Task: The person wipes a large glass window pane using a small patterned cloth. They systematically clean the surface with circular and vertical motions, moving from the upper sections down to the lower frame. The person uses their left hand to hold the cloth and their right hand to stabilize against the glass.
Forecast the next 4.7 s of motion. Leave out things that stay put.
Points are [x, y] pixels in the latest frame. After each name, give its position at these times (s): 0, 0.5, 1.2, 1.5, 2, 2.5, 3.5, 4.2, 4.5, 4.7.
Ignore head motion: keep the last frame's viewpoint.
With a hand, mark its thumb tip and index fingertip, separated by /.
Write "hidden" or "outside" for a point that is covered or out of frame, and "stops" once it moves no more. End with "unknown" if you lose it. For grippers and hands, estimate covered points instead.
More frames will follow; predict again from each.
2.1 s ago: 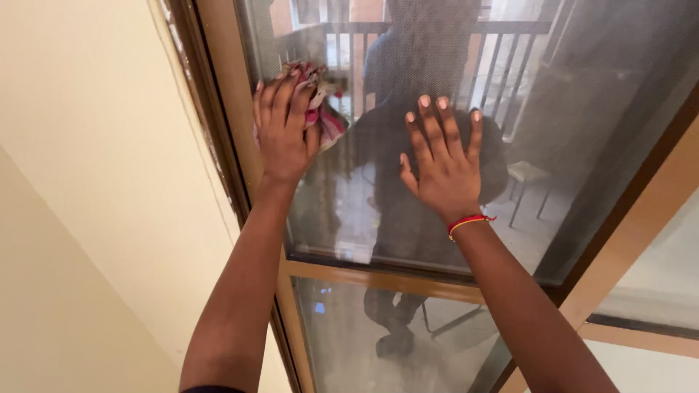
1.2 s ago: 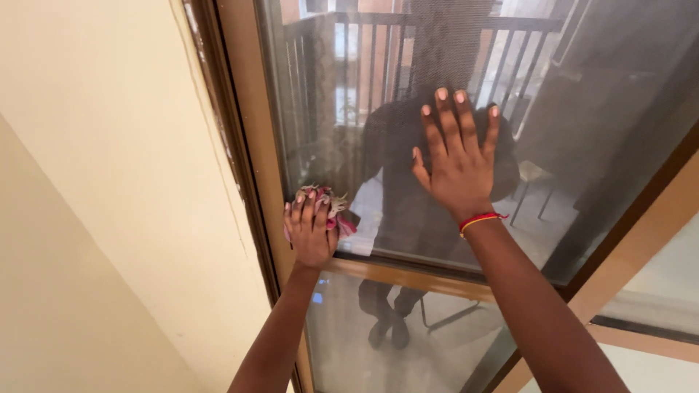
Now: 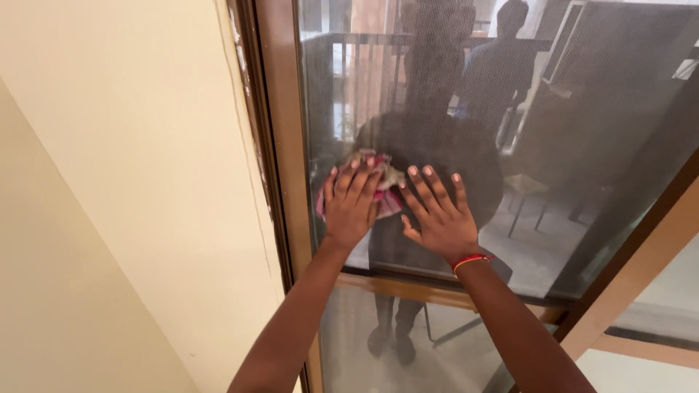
pink patterned cloth: [364, 186] [370, 243] [357, 131] [357, 152] [353, 213] [358, 119] [374, 232] [397, 217] [440, 134] [435, 171]
left hand: [375, 195]/[377, 169] [379, 254]/[387, 238] [357, 143]/[358, 114] [359, 164]/[357, 138] [362, 222]/[360, 202] [361, 132]/[362, 106] [385, 247]/[390, 229] [411, 229]/[419, 208] [450, 147]/[461, 119] [450, 185]/[461, 164]
right hand: [403, 215]/[403, 183] [401, 216]/[404, 183] [404, 216]/[408, 184] [406, 217]/[409, 186] [406, 218]/[409, 188] [407, 217]/[408, 188] [409, 220]/[407, 186] [474, 235]/[478, 202] [478, 236]/[481, 205] [479, 238]/[482, 207]

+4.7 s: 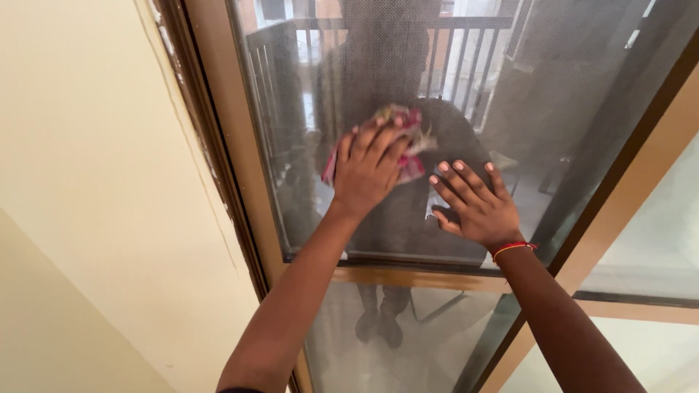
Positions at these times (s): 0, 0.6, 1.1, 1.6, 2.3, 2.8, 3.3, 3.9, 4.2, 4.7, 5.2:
pink patterned cloth: [380, 145] [380, 178] [387, 153] [386, 248] [383, 160] [405, 221] [405, 217] [443, 135] [442, 156] [431, 234] [446, 123]
left hand: [396, 158]/[404, 136] [398, 188]/[406, 173] [403, 165]/[414, 148] [400, 269]/[412, 256] [399, 170]/[409, 153] [420, 238]/[432, 224] [419, 231]/[430, 218] [467, 145]/[472, 124] [464, 169]/[474, 151] [445, 251]/[457, 241] [466, 127]/[474, 108]
right hand: [434, 208]/[434, 178] [434, 215]/[438, 177] [435, 214]/[439, 178] [435, 214]/[440, 179] [440, 215]/[443, 180] [447, 227]/[445, 180] [482, 192]/[497, 152] [481, 193]/[495, 155] [480, 194]/[501, 162] [479, 194]/[493, 158] [482, 195]/[495, 159]

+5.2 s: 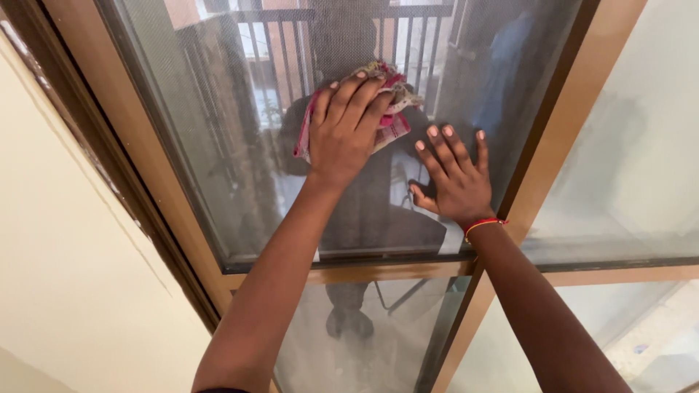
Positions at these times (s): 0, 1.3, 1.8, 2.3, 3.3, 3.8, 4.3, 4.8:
pink patterned cloth: [360, 110] [369, 161] [378, 142] [382, 181] [401, 122] [400, 198] [397, 187] [413, 139]
left hand: [381, 113]/[385, 93] [398, 177]/[398, 156] [404, 153]/[407, 132] [402, 190]/[409, 177] [439, 138]/[435, 109] [426, 215]/[435, 200] [420, 201]/[440, 190] [444, 155]/[445, 131]
right hand: [412, 181]/[420, 144] [417, 178]/[423, 144] [414, 181]/[431, 152] [424, 195]/[435, 143] [460, 174]/[468, 134] [462, 176]/[469, 135] [461, 176]/[468, 135] [464, 178]/[475, 146]

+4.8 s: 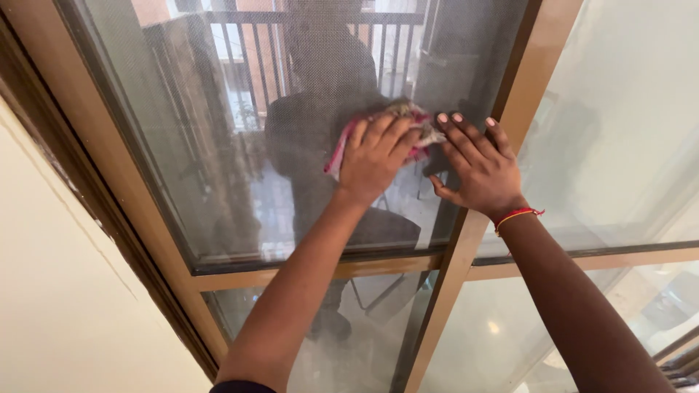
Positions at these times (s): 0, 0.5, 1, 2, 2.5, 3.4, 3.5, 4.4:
pink patterned cloth: [384, 136] [400, 235] [366, 218] [378, 240] [383, 237] [345, 243] [358, 244] [343, 239]
left hand: [414, 151]/[415, 128] [421, 251]/[430, 238] [381, 235]/[396, 226] [401, 258]/[406, 246] [409, 251]/[413, 239] [367, 259]/[376, 248] [380, 261]/[387, 250] [361, 258]/[371, 247]
right hand: [435, 173]/[444, 141] [443, 173]/[439, 132] [447, 171]/[443, 131] [421, 239]/[425, 207] [427, 236]/[428, 205] stops

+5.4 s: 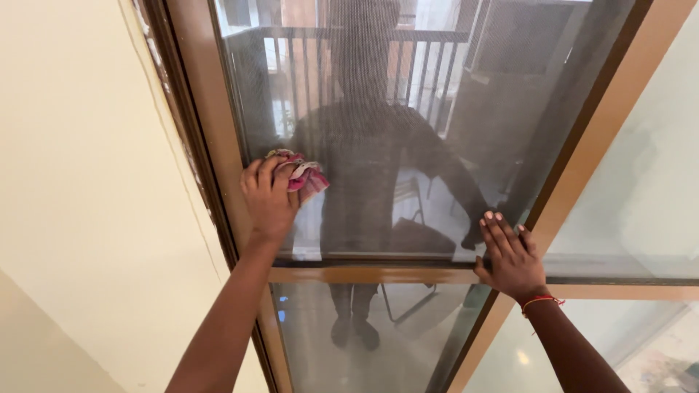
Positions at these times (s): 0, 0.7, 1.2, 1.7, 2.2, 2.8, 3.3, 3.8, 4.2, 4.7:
pink patterned cloth: [293, 177] [404, 126] [493, 92] [493, 135] [518, 201] [639, 144] [596, 120] [557, 196] [527, 246] [571, 211]
left hand: [293, 181]/[290, 165] [418, 127]/[418, 109] [523, 91]/[528, 66] [526, 155]/[524, 125] [503, 191]/[504, 171] [568, 166]/[586, 126] [551, 165]/[565, 141] [555, 167]/[562, 149] [546, 167]/[559, 151] [539, 164]/[551, 149]
right hand: [480, 256]/[484, 221] [478, 263]/[488, 220] [476, 269]/[483, 223] [486, 266]/[482, 233] [517, 257]/[531, 219] [618, 173]/[646, 136] [575, 141]/[584, 126] [536, 210]/[541, 203] [515, 261]/[517, 256] [573, 227]/[565, 212]

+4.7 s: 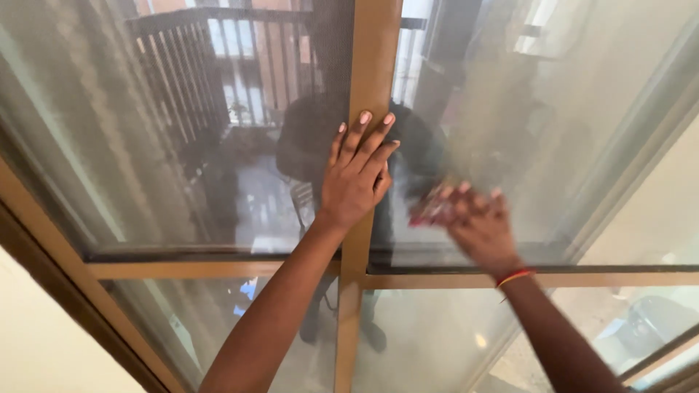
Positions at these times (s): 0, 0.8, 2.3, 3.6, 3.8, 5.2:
pink patterned cloth: [450, 207] [426, 182] [460, 217] [466, 218] [432, 225] [467, 212]
left hand: [383, 162]/[392, 145] [379, 175]/[379, 139] [370, 179]/[365, 142] [377, 220]/[369, 188] stops
right hand: [452, 225]/[444, 209] [409, 208]/[400, 195] [442, 231]/[441, 219] [450, 222]/[472, 200] [411, 233]/[419, 211] [458, 223]/[448, 206]

